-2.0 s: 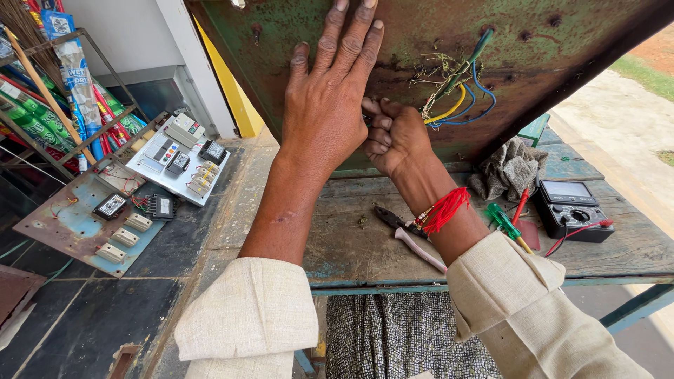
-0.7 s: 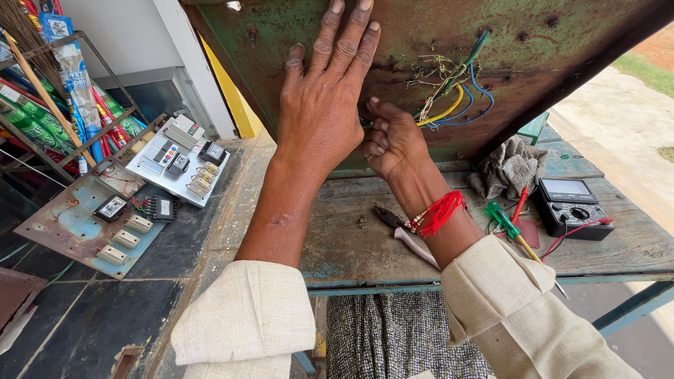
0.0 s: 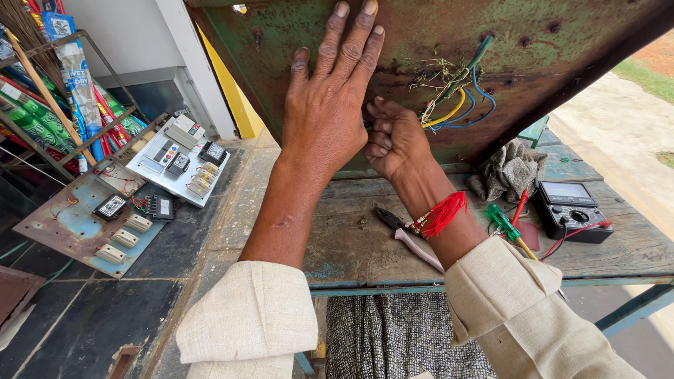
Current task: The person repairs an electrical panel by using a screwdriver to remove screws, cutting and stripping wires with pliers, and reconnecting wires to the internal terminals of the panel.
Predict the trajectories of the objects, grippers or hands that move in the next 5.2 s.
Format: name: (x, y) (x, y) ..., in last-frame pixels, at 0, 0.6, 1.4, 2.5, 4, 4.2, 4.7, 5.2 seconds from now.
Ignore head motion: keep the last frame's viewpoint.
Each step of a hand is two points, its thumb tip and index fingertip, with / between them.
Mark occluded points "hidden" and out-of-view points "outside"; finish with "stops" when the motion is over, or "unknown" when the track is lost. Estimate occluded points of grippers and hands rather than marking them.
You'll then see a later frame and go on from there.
rusty green metal electrical panel: (421, 65) (420, 65) (422, 65) (420, 68) (417, 71) (417, 71) (387, 88) (415, 107)
left hand: (346, 95)/(376, 27) (344, 96)/(375, 28) (348, 97)/(376, 28) (352, 97)/(376, 33) (348, 100)/(375, 32) (347, 99)/(375, 33) (346, 108)/(363, 41) (345, 110)/(364, 59)
right hand: (379, 98)/(380, 109) (383, 100)/(375, 107) (378, 99)/(373, 107) (380, 101)/(373, 109) (378, 104)/(371, 109) (378, 101)/(373, 111) (392, 245)/(406, 260) (598, 246)/(591, 256)

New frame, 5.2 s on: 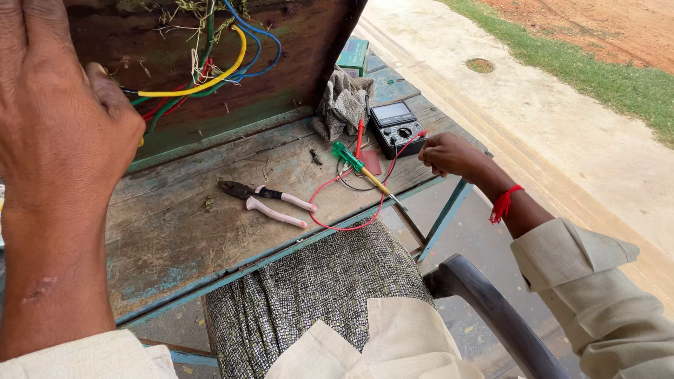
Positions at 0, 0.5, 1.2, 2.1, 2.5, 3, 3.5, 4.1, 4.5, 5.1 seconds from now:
rusty green metal electrical panel: (179, 58) (181, 63) (166, 29) (117, 38) (168, 51) (205, 121) (246, 222) (244, 252) (238, 255) (242, 245)
green-handled screwdriver: (364, 171) (364, 171) (364, 171) (364, 171) (364, 171) (361, 167) (378, 210) (469, 174) (182, 116) (178, 108)
scrap of pale string: (197, 67) (197, 67) (197, 67) (187, 119) (181, 151) (217, 252) stops
left hand: (76, 80)/outside (67, 87)/(30, 22) (91, 115)/(58, 10) (51, 85)/outside (92, 61)/outside (159, 172)/(49, 109) (223, 270)/(159, 241) (224, 325)/(200, 314) (254, 337)/(182, 312) (257, 333)/(174, 308)
right hand: (423, 153)/(421, 162) (432, 147)/(433, 140) (258, 139)/(252, 121) (186, 107)/(198, 103) (248, 155)/(248, 160) (366, 172)/(377, 168) (391, 213)/(379, 204) (479, 98)/(468, 108) (158, 54)/(156, 68) (160, 100)/(171, 106)

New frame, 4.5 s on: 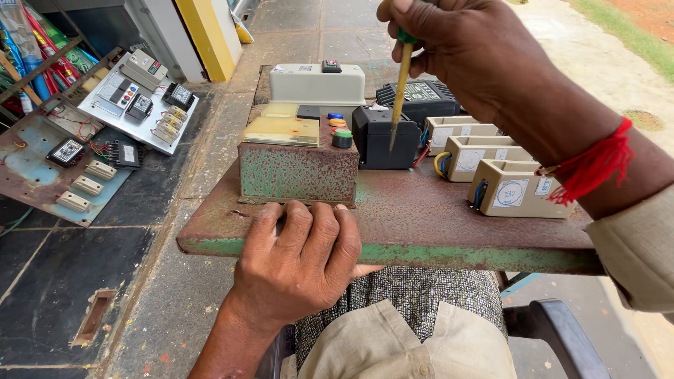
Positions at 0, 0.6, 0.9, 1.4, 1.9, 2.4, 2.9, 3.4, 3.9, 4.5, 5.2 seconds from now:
rusty green metal electrical panel: (395, 184) (397, 181) (396, 180) (398, 178) (404, 170) (409, 170) (410, 169) (407, 152) (440, 94) outside outside
green-handled screwdriver: (405, 58) (380, 62) (381, 59) (376, 59) (380, 50) (383, 60) (384, 59) (638, 14) (417, 229) (351, 170) (353, 148)
left hand: (379, 257)/(340, 209) (379, 258)/(331, 207) (378, 257)/(330, 206) (381, 251)/(333, 202) (399, 244)/(344, 194) (401, 247)/(344, 196) (404, 243)/(346, 195) (386, 208)/(340, 163) (393, 124)/(323, 79) outside outside
right hand: (405, 9)/(392, 22) (365, 54)/(364, 64) (367, 52)/(366, 65) (360, 52)/(366, 61) (361, 43)/(372, 58) (369, 77)/(373, 70) (369, 75)/(375, 70) outside/(600, 6) (397, 242)/(398, 222) (348, 162)/(344, 150) (364, 56)/(350, 68)

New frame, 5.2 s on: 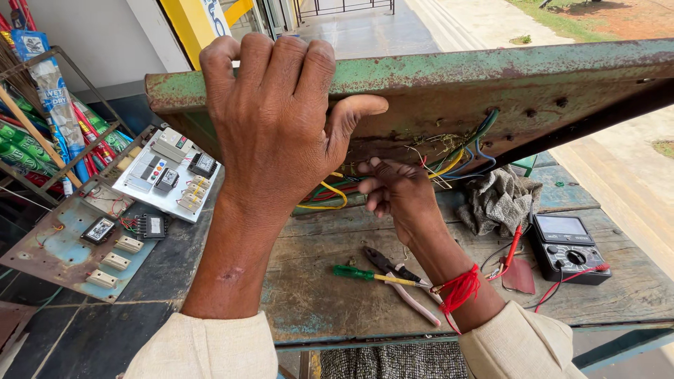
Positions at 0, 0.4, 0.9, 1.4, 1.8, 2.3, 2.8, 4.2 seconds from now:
rusty green metal electrical panel: (411, 118) (390, 108) (389, 110) (390, 113) (392, 117) (394, 119) (392, 122) (400, 131)
left hand: (374, 105)/(319, 63) (368, 93)/(319, 39) (366, 94)/(316, 41) (370, 93)/(319, 40) (373, 98)/(321, 44) (372, 101)/(320, 46) (371, 107)/(319, 58) (382, 121)/(329, 69)
right hand: (378, 161)/(364, 170) (373, 159)/(369, 167) (376, 159)/(364, 166) (383, 157)/(364, 166) (375, 164)/(371, 166) (377, 164)/(373, 166) (376, 164)/(365, 169) (392, 170)/(375, 175)

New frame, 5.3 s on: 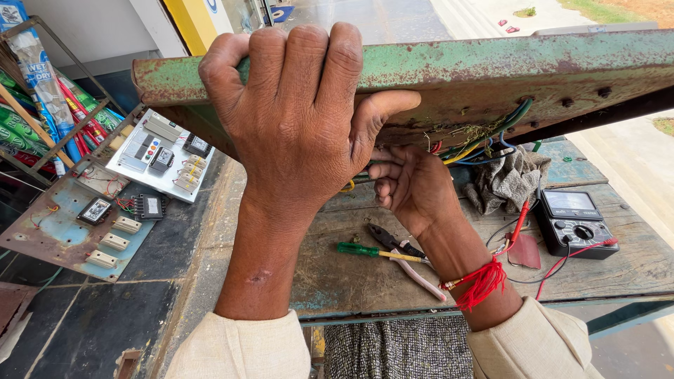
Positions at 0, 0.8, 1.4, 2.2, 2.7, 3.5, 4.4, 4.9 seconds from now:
left hand: (399, 100)/(339, 40) (401, 105)/(343, 45) (398, 106)/(350, 78) (373, 101)/(356, 79) (342, 112)/(357, 78) (341, 118)/(358, 86) (345, 129)/(362, 93) (341, 122)/(358, 91)
right hand: (401, 148)/(380, 149) (387, 150)/(386, 150) (386, 145)/(383, 149) (390, 144)/(365, 152) (395, 145)/(372, 152) (395, 144)/(383, 149) (394, 153)/(386, 154) (391, 157)/(378, 156)

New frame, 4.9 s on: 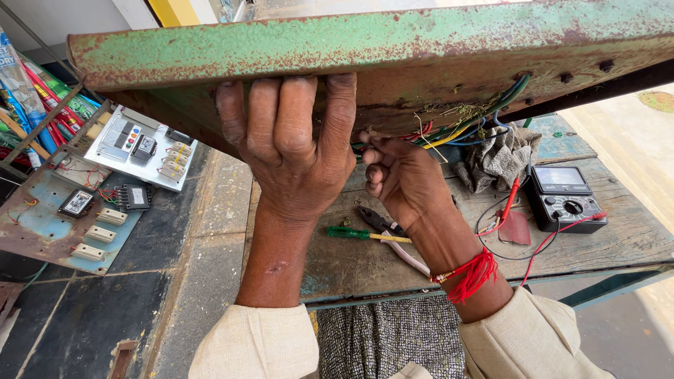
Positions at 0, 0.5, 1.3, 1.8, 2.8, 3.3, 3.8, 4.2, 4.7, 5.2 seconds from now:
left hand: (328, 101)/(345, 65) (338, 107)/(351, 72) (341, 106)/(351, 72) (332, 110)/(345, 70) (349, 124)/(342, 70) (343, 121)/(339, 85) (348, 125)/(341, 82) (345, 125)/(341, 83) (345, 127)/(341, 83) (356, 127)/(342, 87)

